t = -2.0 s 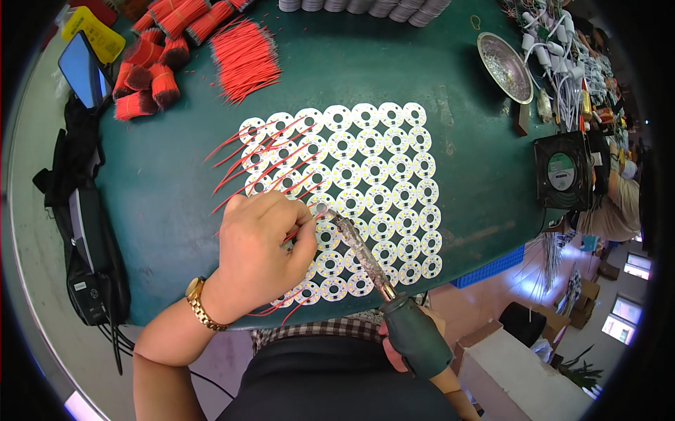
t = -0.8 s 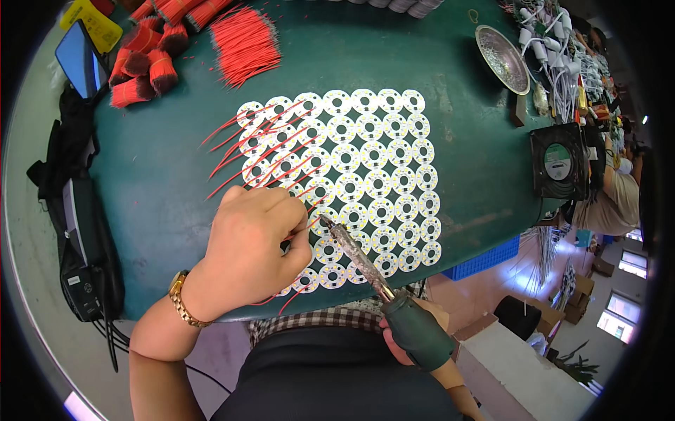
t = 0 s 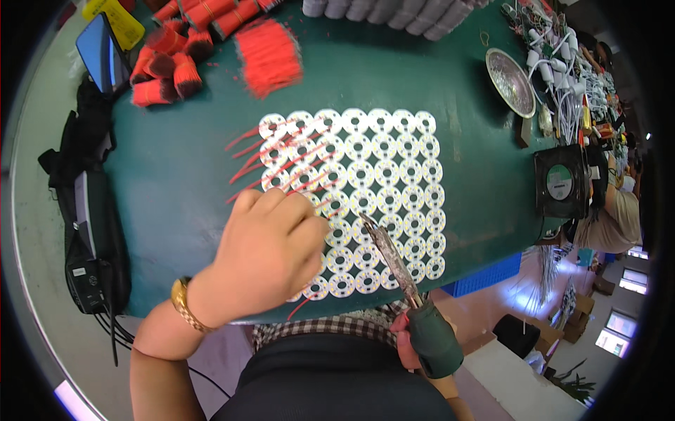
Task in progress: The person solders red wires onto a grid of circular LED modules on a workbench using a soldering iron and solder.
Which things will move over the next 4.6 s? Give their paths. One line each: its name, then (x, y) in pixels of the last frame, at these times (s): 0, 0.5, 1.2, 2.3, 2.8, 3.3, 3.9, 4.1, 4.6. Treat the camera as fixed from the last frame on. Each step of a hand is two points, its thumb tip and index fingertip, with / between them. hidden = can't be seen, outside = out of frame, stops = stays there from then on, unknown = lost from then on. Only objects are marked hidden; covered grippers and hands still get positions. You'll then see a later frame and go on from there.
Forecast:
soldering iron with green handle: (416, 303) (415, 291) (400, 293) (395, 305) (397, 317) (398, 318) (384, 318) (392, 320) (398, 316)
small bunch of red wires: hidden hidden (247, 69) (317, 236) (323, 238) (317, 244) (317, 245) (318, 245) (303, 240)
left hand: (313, 254)/(323, 228) (321, 197)/(315, 154) (247, 71)/(242, 67) (315, 242)/(313, 245) (317, 242)/(313, 244) (322, 243)/(318, 248) (323, 243)/(319, 249) (324, 243)/(320, 249) (302, 254)/(301, 252)
right hand: (385, 333)/(395, 323) (403, 314)/(404, 302) (392, 319)/(393, 304) (387, 323)/(387, 313) (383, 339)/(383, 333) (388, 341)/(386, 335) (376, 344)/(380, 333) stops

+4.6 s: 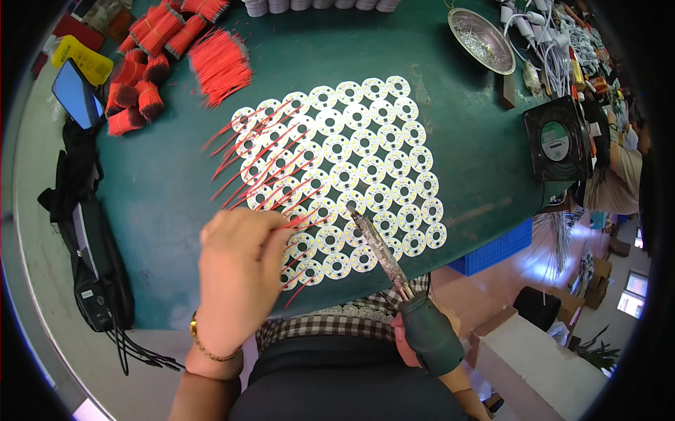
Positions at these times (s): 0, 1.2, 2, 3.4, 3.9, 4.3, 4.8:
soldering iron with green handle: (408, 296) (403, 305) (421, 301) (401, 312) (404, 313) (400, 312) (397, 313)
small bunch of red wires: (290, 224) (308, 245) (308, 245) (322, 249) stops
left hand: (291, 239)/(289, 236) (307, 247)/(304, 250) (309, 243)/(305, 249) (313, 252)/(316, 255) stops
right hand: (391, 326)/(395, 312) (406, 331)/(398, 322) (409, 328)/(407, 322) (397, 344)/(402, 329) (396, 339)/(404, 326) (395, 340)/(407, 336) (395, 340)/(410, 334)

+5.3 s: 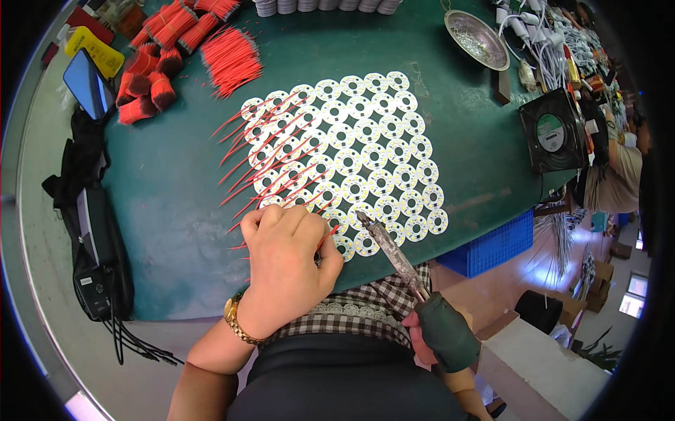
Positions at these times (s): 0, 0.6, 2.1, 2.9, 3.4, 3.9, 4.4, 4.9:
soldering iron with green handle: (423, 297) (412, 298) (415, 299) (437, 257) (433, 266) (421, 308) (401, 308) (403, 311)
small bunch of red wires: (328, 236) (317, 239) (319, 239) (327, 272) (315, 250) (320, 242) stops
left hand: (320, 240)/(321, 242) (317, 238)/(316, 242) (319, 236)/(317, 241) (309, 270)/(309, 266) (311, 255)/(304, 259) (317, 248)/(312, 251) stops
right hand: (402, 331)/(405, 310) (405, 331)/(404, 321) (413, 324)/(408, 315) (416, 311)/(415, 276) (406, 317)/(406, 281) (398, 339)/(400, 321) (399, 336)/(399, 322) (393, 336)/(396, 325)

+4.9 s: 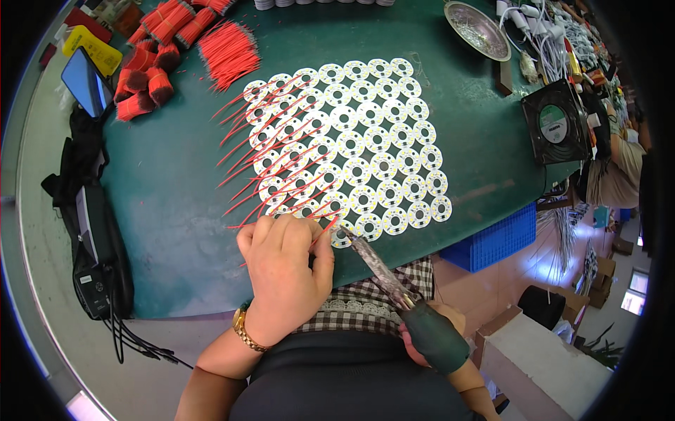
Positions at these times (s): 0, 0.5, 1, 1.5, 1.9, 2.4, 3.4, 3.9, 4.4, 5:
soldering iron with green handle: (408, 304) (425, 301) (440, 301) (431, 307) (420, 309) (406, 308) (427, 316) (419, 308) stops
small bunch of red wires: (322, 235) (315, 239) (326, 238) (327, 238) (329, 242) (330, 243) (344, 264) (344, 238) stops
left hand: (320, 234)/(317, 239) (321, 237)/(316, 242) (325, 243)/(318, 244) (321, 242)/(318, 247) (325, 248)/(320, 251) (323, 245)/(320, 249) (337, 258)/(332, 266) (338, 240)/(335, 247) stops
right hand: (399, 330)/(402, 318) (402, 322)/(409, 318) (406, 338)/(412, 319) (405, 340)/(408, 325) (398, 343)/(402, 325) (402, 337)/(406, 324) (418, 335)/(419, 328) (411, 332)/(412, 324) stops

